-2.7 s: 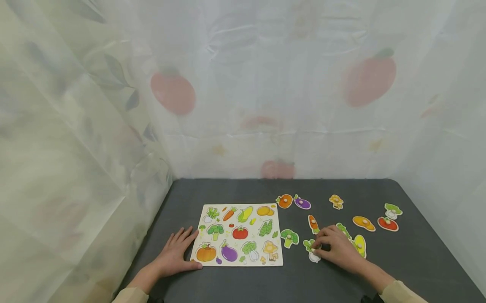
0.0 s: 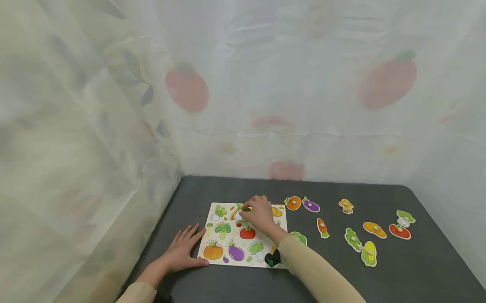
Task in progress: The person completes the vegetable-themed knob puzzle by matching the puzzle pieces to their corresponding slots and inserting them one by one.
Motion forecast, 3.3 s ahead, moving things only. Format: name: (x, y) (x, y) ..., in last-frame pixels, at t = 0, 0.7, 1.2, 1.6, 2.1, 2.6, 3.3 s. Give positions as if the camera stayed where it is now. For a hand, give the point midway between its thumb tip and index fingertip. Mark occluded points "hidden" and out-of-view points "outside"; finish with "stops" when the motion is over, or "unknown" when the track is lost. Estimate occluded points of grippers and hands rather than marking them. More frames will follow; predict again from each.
white radish puzzle piece with green leaves: (241, 212) (226, 212) (220, 213) stops
right hand: (235, 213) (221, 213) (216, 214) (213, 214) (212, 213) (212, 214) (238, 195)

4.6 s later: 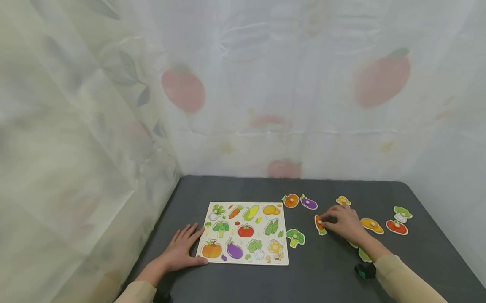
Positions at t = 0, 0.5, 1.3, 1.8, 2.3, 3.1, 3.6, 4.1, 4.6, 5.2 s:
orange carrot puzzle piece: (320, 225) (320, 225) (320, 225) (316, 226) (317, 224) (318, 225) (318, 225) (316, 224) (290, 212) (256, 209)
right hand: (317, 224) (315, 224) (316, 224) (315, 226) (315, 227) (314, 229) (314, 228) (312, 226) (284, 214) (251, 210)

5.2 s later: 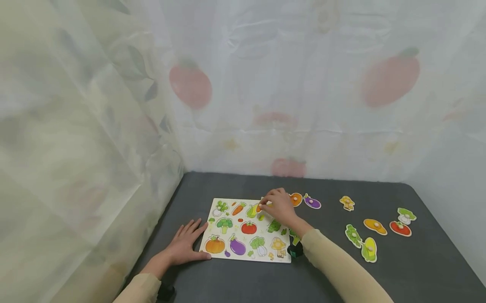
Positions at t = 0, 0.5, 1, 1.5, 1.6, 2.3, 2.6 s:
orange carrot puzzle piece: (260, 207) (247, 206) (239, 210) stops
right hand: (255, 208) (241, 206) (235, 208) (232, 210) (232, 210) (233, 210) (247, 200)

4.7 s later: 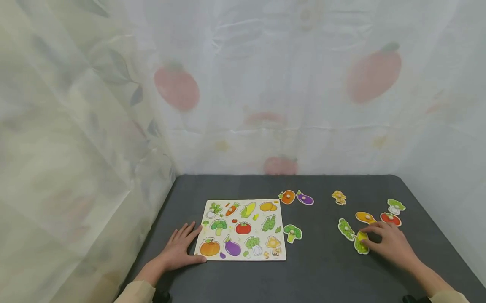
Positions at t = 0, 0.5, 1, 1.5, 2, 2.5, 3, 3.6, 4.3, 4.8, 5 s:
yellow corn puzzle piece: (361, 242) (361, 242) (361, 242) (361, 242) (358, 235) (314, 217) (277, 207) (258, 205) (249, 210) stops
right hand: (355, 240) (358, 243) (358, 244) (357, 243) (354, 237) (312, 218) (273, 209) (254, 206) (245, 207) stops

